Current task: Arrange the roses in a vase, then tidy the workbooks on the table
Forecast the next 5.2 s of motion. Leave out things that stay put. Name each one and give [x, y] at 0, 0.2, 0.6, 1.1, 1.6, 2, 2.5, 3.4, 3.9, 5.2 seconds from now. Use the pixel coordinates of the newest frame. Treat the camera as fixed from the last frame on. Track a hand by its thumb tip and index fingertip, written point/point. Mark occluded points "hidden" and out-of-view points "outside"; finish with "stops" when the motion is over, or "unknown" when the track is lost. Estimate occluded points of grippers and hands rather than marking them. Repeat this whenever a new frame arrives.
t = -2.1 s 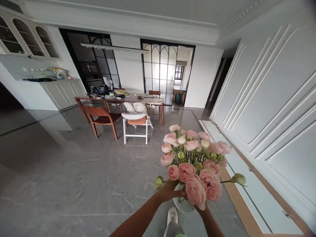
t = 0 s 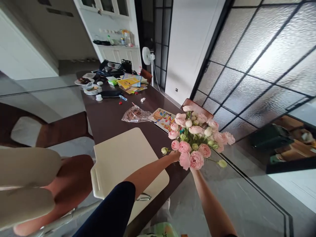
clear plastic snack bag: [137, 115] [137, 115] [137, 115] [137, 115] [137, 115] [137, 115] [137, 115] [134, 113] [122, 107] [108, 93]

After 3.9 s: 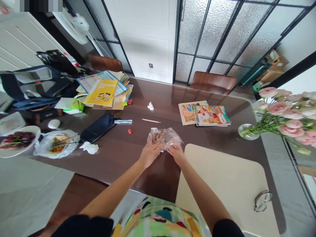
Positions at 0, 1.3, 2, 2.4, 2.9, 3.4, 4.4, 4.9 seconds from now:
clear plastic snack bag: [164, 139] [126, 136] stops
navy pencil case: [97, 128] [103, 126] [115, 133] [111, 136] [109, 135] [115, 132] stops
small blue and clear tube: [123, 122] [132, 113] stops
small red eraser: [130, 131] [130, 131] hidden hidden [132, 132] [147, 122] [116, 119] hidden
pink pencil: [151, 120] [151, 120] [151, 120] [151, 120] [151, 120] [150, 121] [112, 126] hidden
left hand: [157, 149]/[166, 145] [99, 129]/[101, 129] [100, 131]/[102, 129] [91, 133]/[99, 130] [99, 133]/[101, 129] [104, 130]/[108, 126] [103, 130]/[110, 123] [101, 133]/[107, 124]
right hand: [170, 146]/[172, 139] [131, 117]/[132, 115] [119, 132]/[126, 127] [121, 137]/[125, 132] [130, 134]/[132, 132] [147, 123]/[148, 120] [114, 121]/[114, 120] [118, 102]/[119, 98]

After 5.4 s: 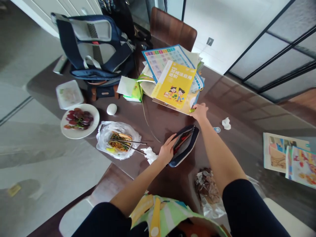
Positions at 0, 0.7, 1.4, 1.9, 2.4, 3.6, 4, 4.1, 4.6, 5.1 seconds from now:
navy pencil case: [183, 145] [179, 164] [172, 158] [172, 158] [194, 151] [185, 143] stops
small neon green eraser: [193, 110] [176, 167] hidden hidden hidden hidden hidden hidden hidden hidden
red and teal textbook: [304, 167] [304, 167] [304, 167] [304, 167] [304, 167] [304, 167] [297, 163] [296, 162] [302, 196] [301, 219]
green math textbook with pandas: hidden hidden hidden hidden hidden hidden hidden hidden [258, 147] [266, 151]
left hand: [170, 147]/[179, 137] [167, 160]/[180, 158] [206, 172]/[204, 165] [207, 173]/[205, 174] [177, 139]/[179, 137] [280, 172]/[275, 166] [295, 155]/[296, 149] [291, 154]/[294, 147] [286, 157]/[287, 148] [299, 165]/[296, 161]
right hand: [191, 112]/[192, 110] [202, 163]/[196, 153] [205, 177]/[207, 167] [205, 174]/[202, 169] [220, 170]/[218, 169] [303, 199]/[295, 195] unknown

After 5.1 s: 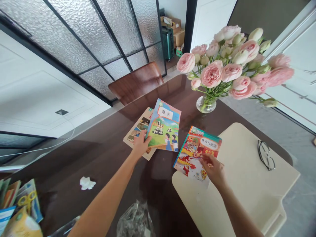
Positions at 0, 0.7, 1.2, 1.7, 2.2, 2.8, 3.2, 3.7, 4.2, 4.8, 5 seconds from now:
red and teal textbook: [198, 155] [183, 150] hidden hidden hidden hidden hidden hidden hidden hidden hidden
green math textbook with pandas: [163, 126] [203, 159] [202, 152] [202, 142] stops
beige giraffe book: [141, 134] [152, 131] [155, 138] [145, 163] stops
left hand: [151, 137]/[150, 134] [143, 136]/[137, 129] [145, 150]/[133, 146] [125, 196]/[117, 184] outside unknown
right hand: [201, 159]/[203, 156] [211, 154]/[226, 147] unknown

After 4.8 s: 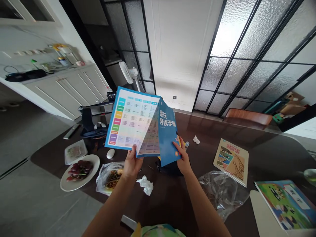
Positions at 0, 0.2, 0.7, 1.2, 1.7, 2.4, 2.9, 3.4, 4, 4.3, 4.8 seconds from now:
yellow workbook: [163, 148] [163, 148] [163, 148] [163, 148] [163, 148] [163, 148] [169, 137] [160, 132] [161, 149] [158, 145] [146, 148]
blue fold-out guide with chart: [146, 126] [154, 129] [170, 132] [183, 129] [180, 140] [163, 162] [166, 162] [167, 161] [167, 160] [165, 159] hidden
left hand: [134, 145]/[132, 139] [141, 152]/[140, 142] [151, 148]/[154, 140] [155, 144]/[157, 139] [146, 145]/[156, 139] [153, 168]/[158, 158] [158, 147]/[157, 144] [151, 135]/[153, 133] [150, 139]/[150, 134] [141, 121]/[137, 119] [150, 128]/[152, 128]
right hand: [175, 151]/[173, 142] [179, 149]/[179, 140] [183, 148]/[183, 141] [193, 145]/[193, 138] [195, 151]/[196, 143] [174, 179]/[175, 158] [175, 164]/[176, 161] [175, 161]/[177, 160] [167, 151]/[171, 148] [166, 140]/[169, 134] [166, 136]/[167, 133]

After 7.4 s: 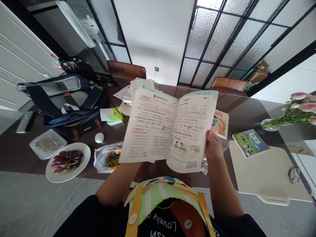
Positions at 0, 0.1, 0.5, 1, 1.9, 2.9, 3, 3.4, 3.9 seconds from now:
turquoise 5·3 workbook: [170, 130] [171, 129] [182, 131] [181, 132] [190, 139] [165, 151] [165, 152] [166, 149] [166, 149]
cream lined notebook: [142, 85] [142, 85] [142, 85] [142, 85] [142, 85] [142, 85] [142, 85] [141, 88] [169, 95]
right hand: [208, 131]/[201, 128] [213, 130]/[206, 126] [226, 132]/[218, 128] [226, 136]/[219, 133] [199, 147]/[198, 139] [174, 148]/[174, 146] [176, 147]/[177, 146] [154, 101]/[156, 100] [178, 101]/[179, 100]

